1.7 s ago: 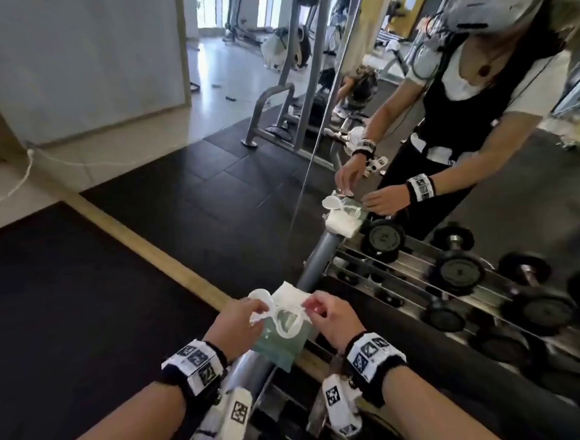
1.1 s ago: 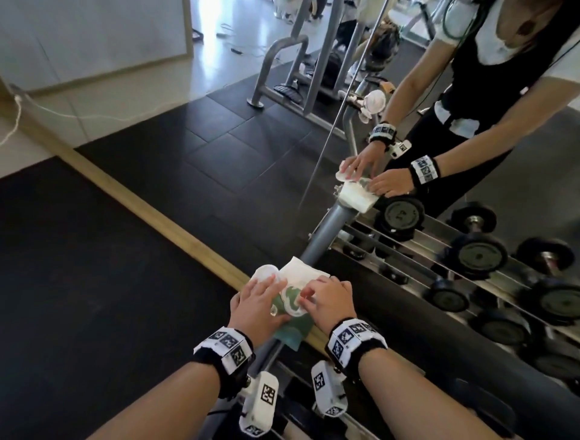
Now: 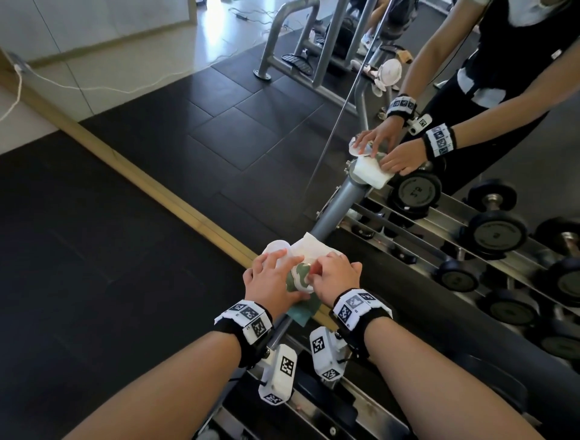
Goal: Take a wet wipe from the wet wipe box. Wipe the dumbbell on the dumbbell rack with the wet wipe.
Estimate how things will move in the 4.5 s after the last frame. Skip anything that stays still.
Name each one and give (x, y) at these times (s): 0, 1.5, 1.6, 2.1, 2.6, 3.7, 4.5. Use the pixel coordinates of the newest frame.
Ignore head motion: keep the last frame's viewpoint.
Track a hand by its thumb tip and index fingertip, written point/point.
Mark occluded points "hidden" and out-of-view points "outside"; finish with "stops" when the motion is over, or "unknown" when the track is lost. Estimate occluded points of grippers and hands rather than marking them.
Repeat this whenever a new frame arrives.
white wet wipe: hidden (351, 265) (361, 278) (362, 339) (356, 352) (388, 411) (350, 328)
left hand: (308, 294)/(300, 256) (316, 288)/(300, 253) (318, 288)/(302, 251) (360, 310)/(355, 318) (365, 307)/(368, 304) (394, 393)/(378, 382) (339, 389)/(316, 357)
right hand: (312, 273)/(310, 274) (368, 253)/(369, 256) (376, 263)/(378, 267) (386, 329)/(392, 327) (351, 379)/(360, 342) (405, 410)/(408, 352) (359, 323)/(357, 322)

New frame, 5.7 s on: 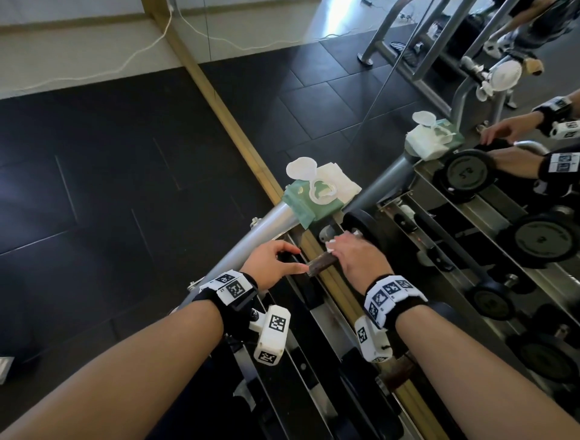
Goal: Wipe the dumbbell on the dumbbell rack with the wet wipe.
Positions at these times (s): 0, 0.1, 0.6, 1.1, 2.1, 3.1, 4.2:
white wet wipe: (330, 245) (314, 256) (313, 256) (317, 259) (325, 260) (330, 278) (321, 277)
right hand: (339, 252)/(327, 247) (326, 268)/(309, 259) (320, 273)/(300, 263) (332, 276)/(308, 262) (327, 281)/(317, 262) (336, 276)/(328, 268) (321, 286)/(311, 273)

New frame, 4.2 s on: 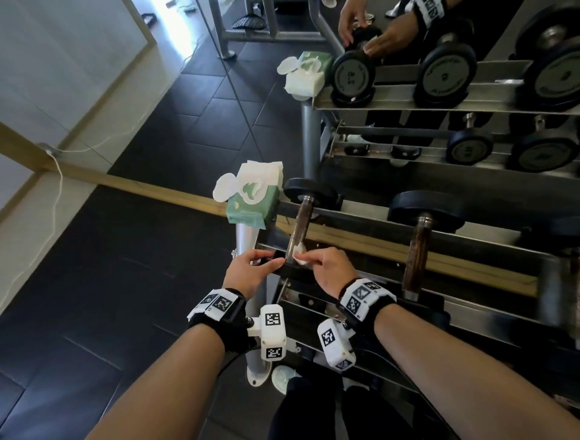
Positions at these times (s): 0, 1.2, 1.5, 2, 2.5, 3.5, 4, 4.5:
white wet wipe: (301, 254) (312, 222) (310, 227) (310, 228) (308, 238) (308, 234) (306, 231) (303, 232)
right hand: (307, 261)/(292, 258) (314, 218)/(303, 217) (313, 222)/(307, 215) (311, 223)/(301, 217) (310, 234)/(305, 224) (309, 233)/(303, 224) (310, 233)/(306, 220) (304, 237)/(298, 224)

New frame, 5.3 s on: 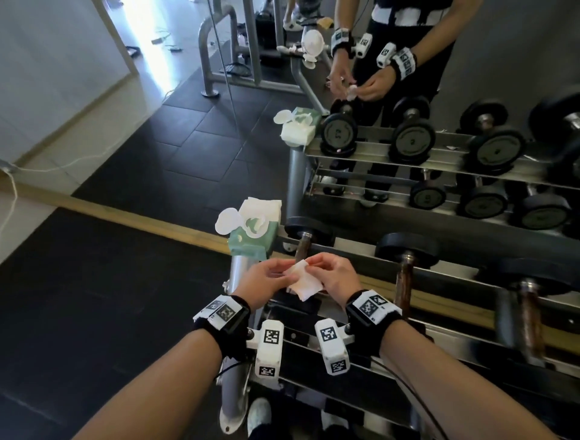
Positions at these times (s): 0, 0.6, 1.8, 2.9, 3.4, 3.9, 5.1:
white wet wipe: (304, 280) (271, 264) (292, 258) (293, 254) (294, 254) (294, 248) (289, 260)
left hand: (297, 280)/(296, 266) (264, 261)/(263, 259) (298, 248)/(301, 243) (293, 255)/(303, 246) (294, 261)/(303, 252) (295, 250)/(295, 248) (289, 252)/(288, 246)
right hand: (306, 270)/(305, 267) (309, 277)/(308, 271) (305, 310)/(306, 297) (300, 312)/(302, 293) stops

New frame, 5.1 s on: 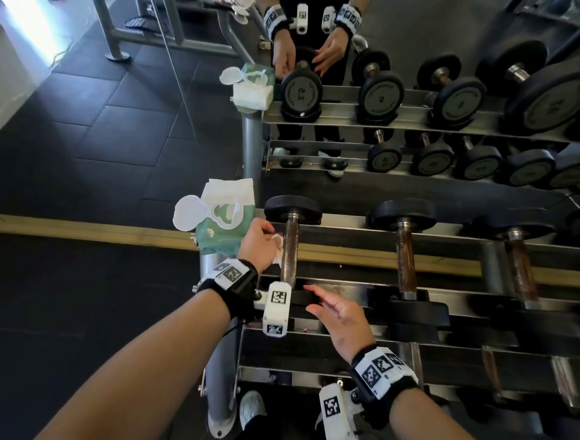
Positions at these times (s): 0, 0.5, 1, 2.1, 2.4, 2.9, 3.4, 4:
white wet wipe: (276, 248) (274, 240) (273, 262) (286, 264) (275, 239) (290, 260) (318, 263) (390, 249)
left hand: (275, 239)/(273, 233) (267, 232)/(269, 231) (266, 249)/(268, 248) (281, 269)/(295, 268) (268, 239)/(278, 227) (288, 265)/(298, 264) (303, 244)/(316, 242) (385, 244)/(392, 233)
right hand: (308, 309)/(305, 289) (306, 308)/(304, 289) (307, 308)/(304, 288) (309, 309)/(306, 289) (309, 308)/(306, 288) (308, 310)/(304, 288) (379, 285)/(367, 272) (435, 307)/(434, 297)

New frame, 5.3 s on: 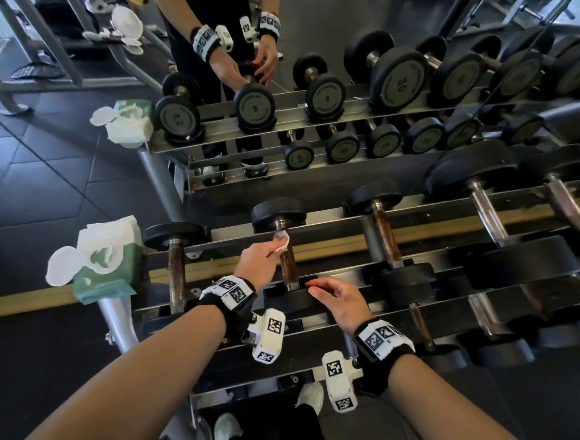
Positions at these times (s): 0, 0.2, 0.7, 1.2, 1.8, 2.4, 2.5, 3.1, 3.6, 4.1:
white wet wipe: (281, 242) (286, 261) (263, 256) (281, 249) (298, 260) (295, 241) (296, 249) (295, 256) (315, 228) (295, 253)
left hand: (282, 244)/(290, 240) (281, 266)/(293, 258) (253, 246)/(265, 240) (276, 251)/(286, 242) (284, 281)/(305, 265) (279, 255)/(301, 238) (279, 266)/(301, 252) (287, 263)/(296, 261) (298, 223)/(306, 218) (288, 267)/(300, 257)

